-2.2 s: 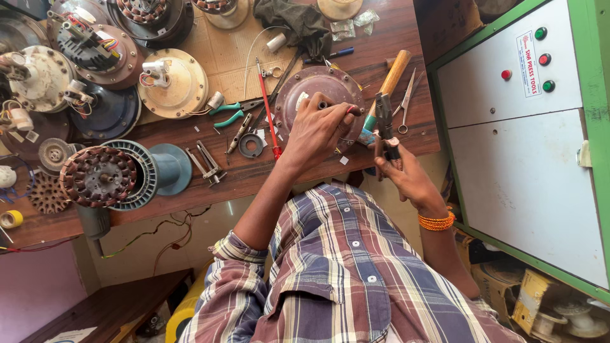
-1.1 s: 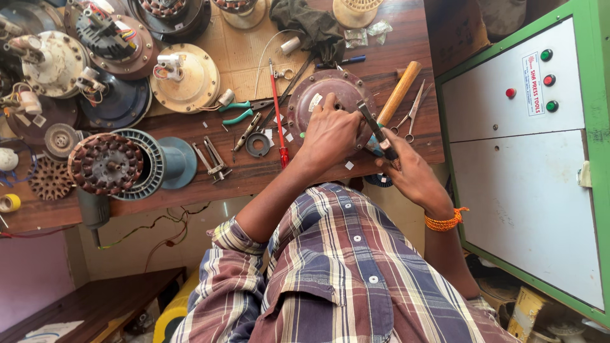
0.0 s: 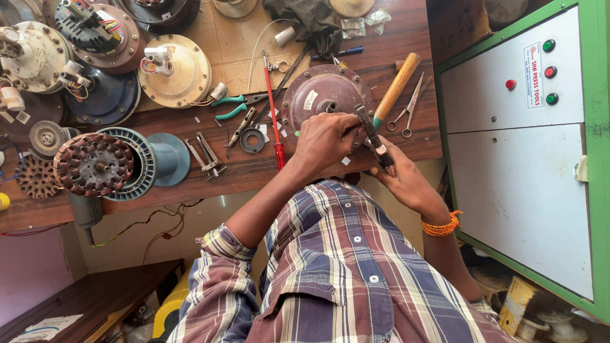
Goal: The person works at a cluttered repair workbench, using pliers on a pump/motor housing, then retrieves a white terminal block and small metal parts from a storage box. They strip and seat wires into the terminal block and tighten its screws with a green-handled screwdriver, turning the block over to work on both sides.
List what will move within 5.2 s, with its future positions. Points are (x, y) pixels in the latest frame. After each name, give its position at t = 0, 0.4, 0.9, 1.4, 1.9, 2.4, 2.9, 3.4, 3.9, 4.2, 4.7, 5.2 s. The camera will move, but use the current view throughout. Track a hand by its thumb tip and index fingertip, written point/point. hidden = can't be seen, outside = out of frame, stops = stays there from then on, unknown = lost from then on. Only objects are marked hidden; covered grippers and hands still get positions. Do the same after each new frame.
pink-handled pliers: (372, 133) (369, 131) (366, 133) (448, 182) (425, 183) (374, 165) (364, 142) (366, 142) (361, 144) (361, 135) (367, 152) (446, 191)
red, white and yellow motor wires: hidden hidden (342, 116) (351, 122) (331, 125) (344, 111) (342, 102) (347, 104) (345, 108) (341, 108) (342, 105) (332, 119)
left hand: (356, 130)/(358, 126) (358, 128)/(354, 124) (358, 129)/(357, 113) (353, 129)/(346, 110) (305, 142)/(327, 136) (345, 139)/(347, 129) (353, 135)/(353, 128) (356, 147)/(354, 131) (351, 138)/(352, 132) (352, 129)/(354, 118) (349, 120)/(351, 109) (297, 144)/(325, 135)
right hand: (368, 170)/(376, 133) (364, 165)/(370, 135) (345, 179)/(369, 134) (402, 194)/(431, 179) (404, 204)/(417, 181) (368, 199)/(373, 167) (360, 182)/(366, 143) (362, 184)/(365, 149) (355, 186)/(361, 146) (345, 181)/(369, 133) (337, 179)/(358, 143) (422, 214)/(443, 184)

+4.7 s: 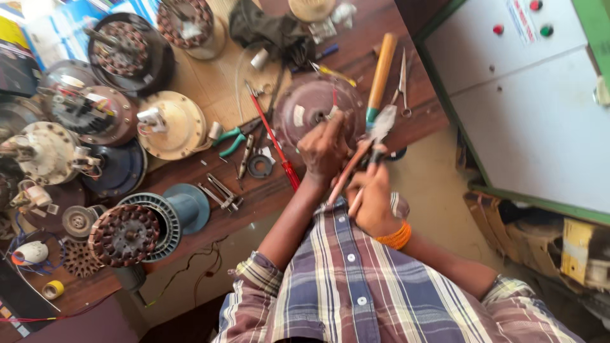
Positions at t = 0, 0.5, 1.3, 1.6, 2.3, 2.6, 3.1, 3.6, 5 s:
pink-handled pliers: (372, 145) (465, 158) (376, 144) (372, 139) (367, 136) (364, 135) (363, 135) (361, 135) (404, 183)
red, white and yellow motor wires: (334, 109) (329, 125) (333, 113) (338, 112) (338, 112) (339, 110) (338, 110) (338, 110) (334, 123)
left hand: (344, 120)/(343, 111) (302, 159)/(326, 143) (346, 130)/(343, 121) (352, 130)/(350, 121) (352, 129)/(352, 123) (350, 127)/(347, 123) (348, 131)/(346, 126) (346, 132)/(341, 129) (338, 179)/(337, 172)
right hand: (351, 180)/(361, 139) (447, 188)/(458, 152) (380, 182)/(371, 147) (373, 177)/(367, 139) (372, 174)/(368, 133) (375, 169)/(370, 127) (369, 172)/(365, 133) (361, 165)/(365, 133) (420, 205)/(409, 174)

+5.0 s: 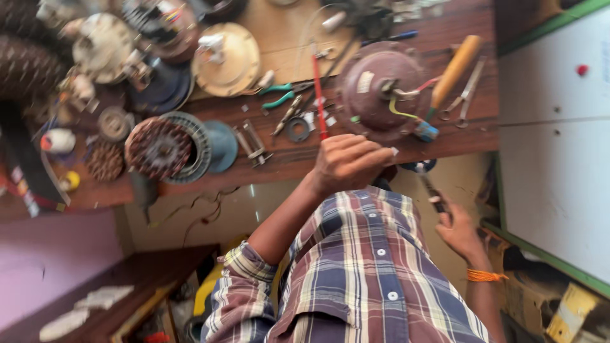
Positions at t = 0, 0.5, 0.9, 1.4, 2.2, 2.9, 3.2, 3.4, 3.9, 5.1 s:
pink-handled pliers: (432, 192) (297, 127) (285, 118) stops
white terminal block with ring clamp: (326, 53) (326, 53) (326, 53) (326, 53) (285, 121) (288, 154) (288, 188) (295, 209) (298, 181) (399, 132)
dark olive cloth: (362, 14) (362, 14) (362, 14) (362, 14) (362, 14) (362, 14) outside outside outside outside
left hand: (383, 160)/(385, 153) (262, 197)/(272, 194) (260, 187)/(273, 186) (313, 72)/(309, 64) (272, 120)/(280, 118) (271, 162)/(279, 157) (276, 199)/(285, 193) (273, 217)/(288, 208) (287, 190)/(293, 188) (391, 138)/(391, 116)
right hand: (439, 219)/(438, 186) (303, 147)/(305, 118) (307, 166)/(301, 160) (421, 183)/(417, 175) (468, 117)/(449, 120) (402, 76)/(394, 75) (366, 6)/outside outside outside (494, 33)/(474, 48)

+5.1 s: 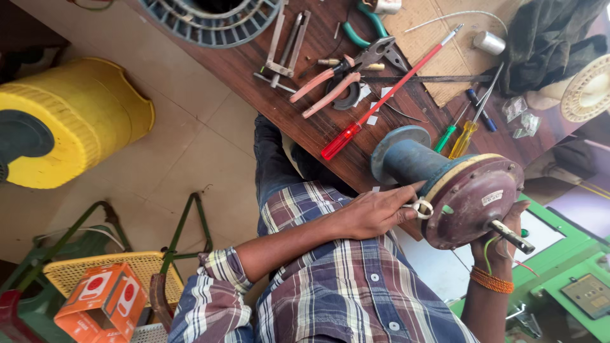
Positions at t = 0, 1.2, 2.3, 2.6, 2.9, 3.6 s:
white terminal block with ring clamp: (419, 208) (237, 138) (184, 335) (163, 334) (129, 327) (111, 314)
left hand: (414, 212)/(423, 184) (248, 146)/(236, 131) (181, 331)/(186, 324) (161, 330)/(164, 325) (128, 324)/(133, 318) (111, 311)/(115, 305)
right hand: (531, 206)/(498, 184) (337, 165)/(335, 156) (59, 267)/(62, 262) outside/(1, 280) outside outside

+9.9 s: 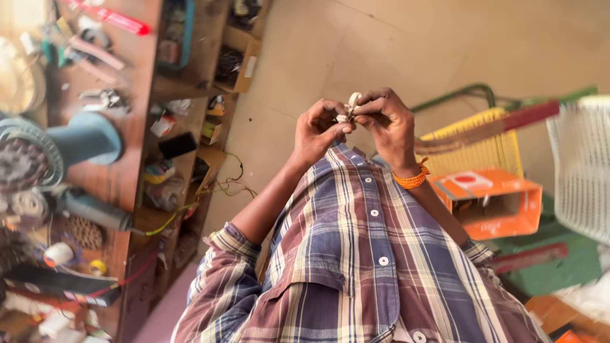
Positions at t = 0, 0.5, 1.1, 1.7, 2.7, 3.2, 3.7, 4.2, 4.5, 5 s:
white terminal block with ring clamp: (349, 109) (241, 59) outside outside outside hidden hidden hidden hidden outside
left hand: (349, 126)/(344, 114) (231, 66)/(243, 54) outside outside outside outside outside outside outside outside
right hand: (355, 118)/(359, 113) (238, 54)/(227, 40) outside outside outside outside outside outside outside outside

